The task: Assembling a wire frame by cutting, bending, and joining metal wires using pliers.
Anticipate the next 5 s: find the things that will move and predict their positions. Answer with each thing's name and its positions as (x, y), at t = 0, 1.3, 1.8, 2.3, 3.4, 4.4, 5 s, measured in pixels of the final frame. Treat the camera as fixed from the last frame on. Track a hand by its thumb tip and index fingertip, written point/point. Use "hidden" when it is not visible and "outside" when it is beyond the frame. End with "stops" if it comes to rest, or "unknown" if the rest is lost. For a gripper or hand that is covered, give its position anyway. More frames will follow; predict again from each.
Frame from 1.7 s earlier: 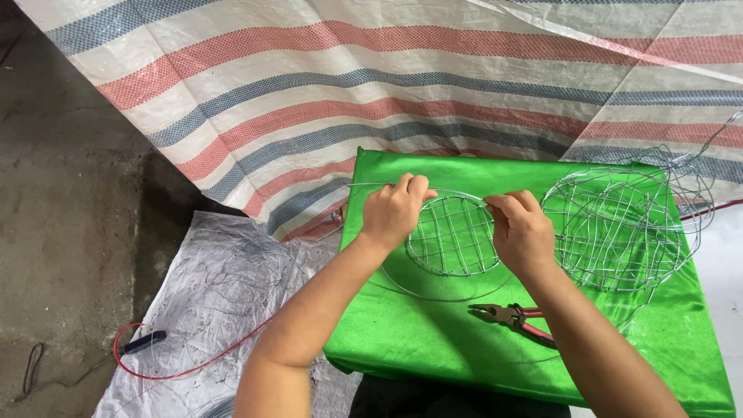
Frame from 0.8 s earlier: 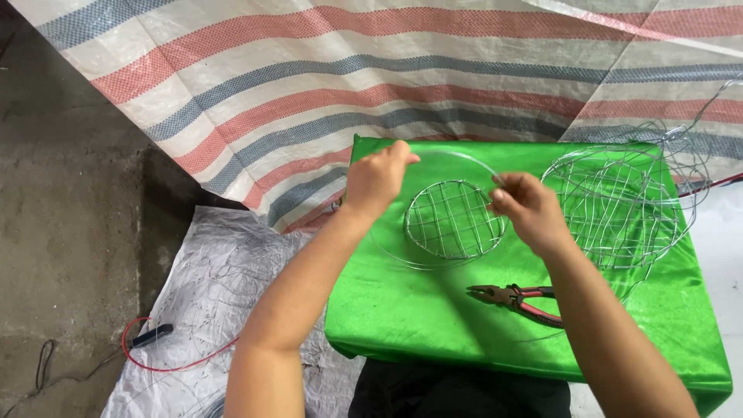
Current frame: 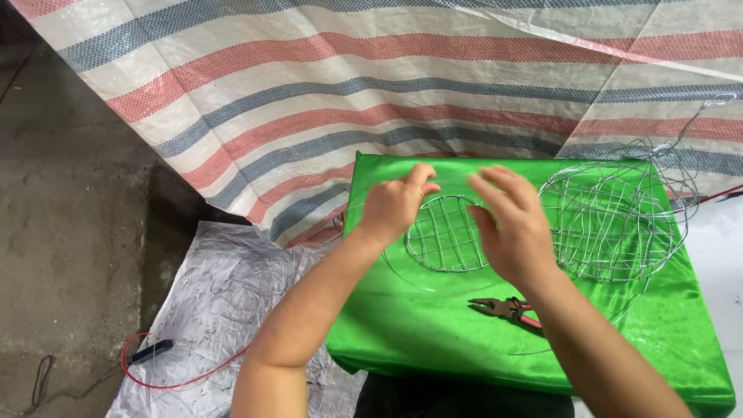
red and black pliers: (513, 310) (513, 310) (513, 310) (513, 310) (513, 310) (515, 317) (520, 274)
thin silver wire loop: (455, 176) (427, 202) (427, 202) (436, 157) (439, 187) (475, 181) (475, 180)
left hand: (437, 189)/(430, 178) (435, 217)/(437, 154) (424, 208)/(422, 214) (390, 164)/(390, 169) (415, 199)/(418, 205) (418, 196)/(420, 197) (426, 194)/(428, 194)
right hand: (473, 206)/(478, 180) (435, 206)/(433, 207) (439, 199)/(433, 200) (490, 191)/(487, 180) (462, 180)/(462, 177) (524, 334)/(529, 322) (509, 297)/(493, 287)

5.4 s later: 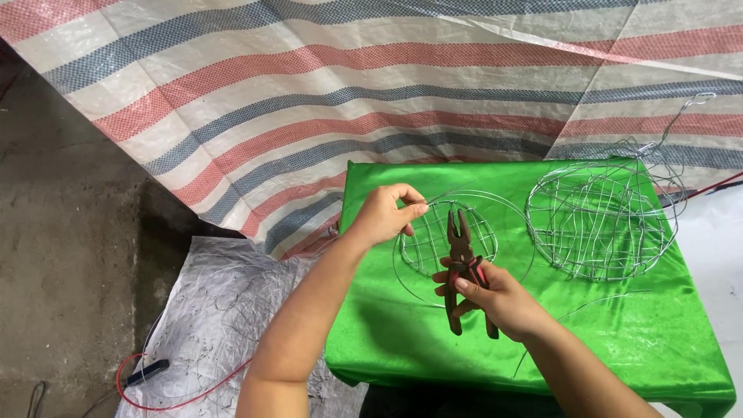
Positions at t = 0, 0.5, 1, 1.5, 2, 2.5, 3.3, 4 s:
red and black pliers: (463, 260) (455, 255) (456, 244) (459, 235) (463, 237) (463, 236) (583, 286) (540, 304)
thin silver wire loop: (468, 193) (472, 198) (481, 207) (484, 208) (486, 209) (486, 209) (461, 203) (455, 194)
left hand: (427, 209)/(422, 209) (432, 214)/(424, 211) (434, 218)/(432, 215) (436, 217)/(435, 217) (440, 217)/(438, 219) (436, 216)/(435, 219) (422, 209)/(415, 209) (408, 202)/(402, 191)
right hand: (458, 282)/(442, 266) (449, 276)/(437, 263) (446, 262)/(443, 254) (448, 250)/(451, 254) (442, 256)/(444, 254) (446, 252)/(454, 261) (566, 303)/(556, 278) (521, 263)/(526, 237)

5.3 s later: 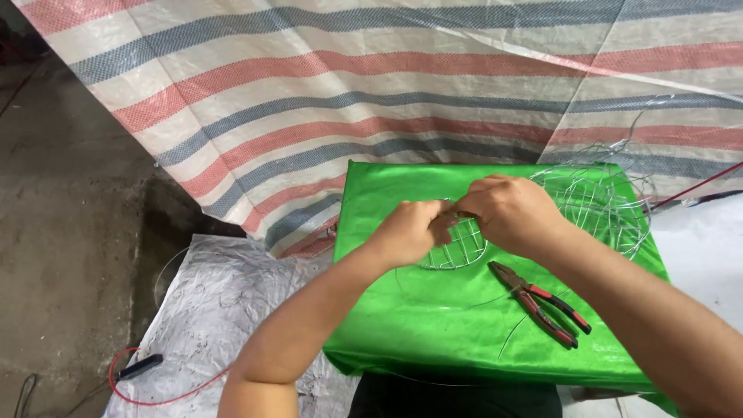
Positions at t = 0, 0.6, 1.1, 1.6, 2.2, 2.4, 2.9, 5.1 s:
thin silver wire loop: (453, 209) (479, 183) (480, 133) (531, 40) (444, 57) (495, 92) (475, 128) (459, 281)
left hand: (455, 225)/(456, 220) (438, 200)/(446, 195) (411, 163)/(423, 164) (349, 84)/(368, 90) (236, 106)/(257, 105) (304, 160)/(319, 159) (336, 187)/(348, 186) (365, 197)/(373, 190)
right hand: (464, 210)/(460, 213) (519, 200)/(523, 166) (544, 385)/(535, 362) outside/(446, 391) (496, 335)/(476, 322) (601, 258)/(686, 233) (536, 263)/(531, 247) (738, 266)/(718, 254)

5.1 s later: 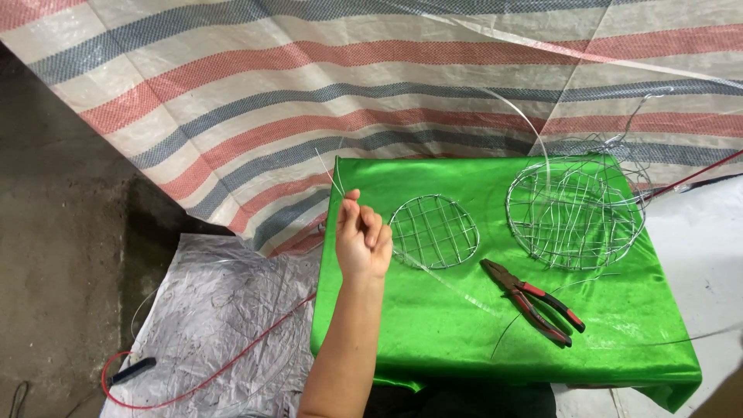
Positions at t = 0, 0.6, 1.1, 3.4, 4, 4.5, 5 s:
thin silver wire loop: (447, 284) (449, 353) (425, 333) (444, 318) (467, 208) (447, 355) (440, 214)
left hand: (346, 200)/(355, 193) (403, 236)/(417, 238) (396, 241)/(408, 241) (367, 221)/(381, 215) (405, 231)/(420, 235) (388, 244)/(403, 245) (399, 229)/(413, 230)
right hand: (729, 264)/(710, 251) (564, 233)/(573, 196) (717, 136)/(725, 125) outside (506, 224)/(491, 219) outside/(717, 97) (497, 213)/(468, 218)

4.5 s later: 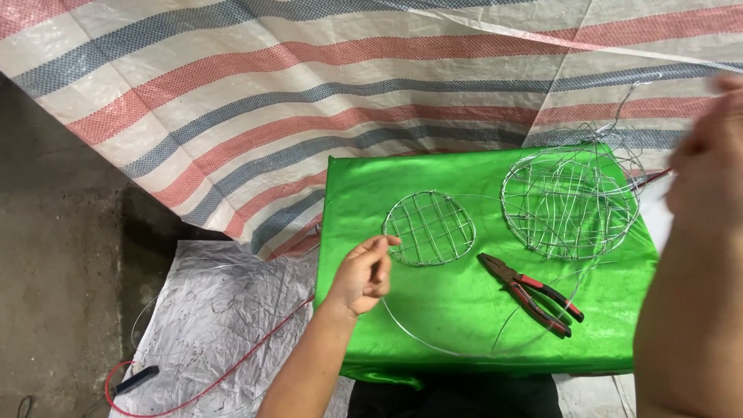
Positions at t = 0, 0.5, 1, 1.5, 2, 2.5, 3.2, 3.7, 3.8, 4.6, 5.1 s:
thin silver wire loop: (447, 352) (434, 211) (448, 209) (457, 348) (454, 225) (461, 224) (447, 213) (447, 225) (443, 228) (453, 221) (458, 223)
left hand: (383, 242)/(399, 243) (394, 227)/(408, 227) (409, 227)/(421, 232) (408, 234)/(419, 241) (425, 239)/(436, 242) (428, 238)/(441, 235) (410, 226)/(416, 234) (408, 232)/(418, 233) (407, 230)/(416, 232) (416, 220)/(425, 225) (423, 224)/(431, 229)
right hand: (741, 91)/(709, 81) (492, 207)/(463, 214) (479, 210)/(473, 195) (561, 162)/(555, 155) (485, 219)/(468, 217) (491, 204)/(490, 200) (497, 243)/(482, 236) (501, 238)/(484, 230) (484, 257)/(474, 252) (504, 233)/(480, 243) (501, 235)/(472, 228)

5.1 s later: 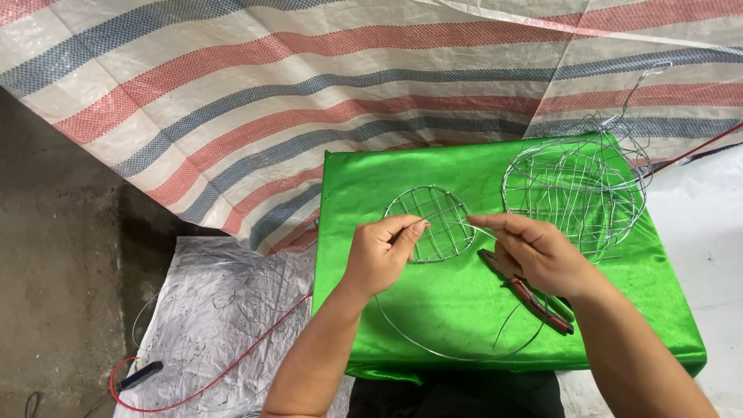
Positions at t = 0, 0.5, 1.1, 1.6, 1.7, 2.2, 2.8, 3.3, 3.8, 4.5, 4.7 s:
thin silver wire loop: (455, 223) (459, 231) (469, 246) (465, 221) (467, 219) (464, 254) (471, 253) (475, 249) (476, 252) (464, 255) (461, 257)
left hand: (419, 224)/(427, 229) (424, 230)/(431, 235) (431, 247)/(443, 251) (429, 248)/(440, 236) (428, 251)/(441, 240) (440, 254)/(431, 262) (449, 259)/(439, 268) (459, 257)/(447, 276) (463, 252)/(464, 262) (451, 257)/(462, 244) (448, 255)/(457, 250)
right hand: (500, 234)/(470, 227) (498, 241)/(486, 259) (508, 207)/(504, 208) (493, 228)/(489, 227) (495, 225)/(490, 224) (495, 232)/(486, 236) (498, 240)/(490, 241) (481, 265)/(478, 254) (478, 256)/(481, 253) (476, 244)/(471, 248) (481, 240)/(466, 243)

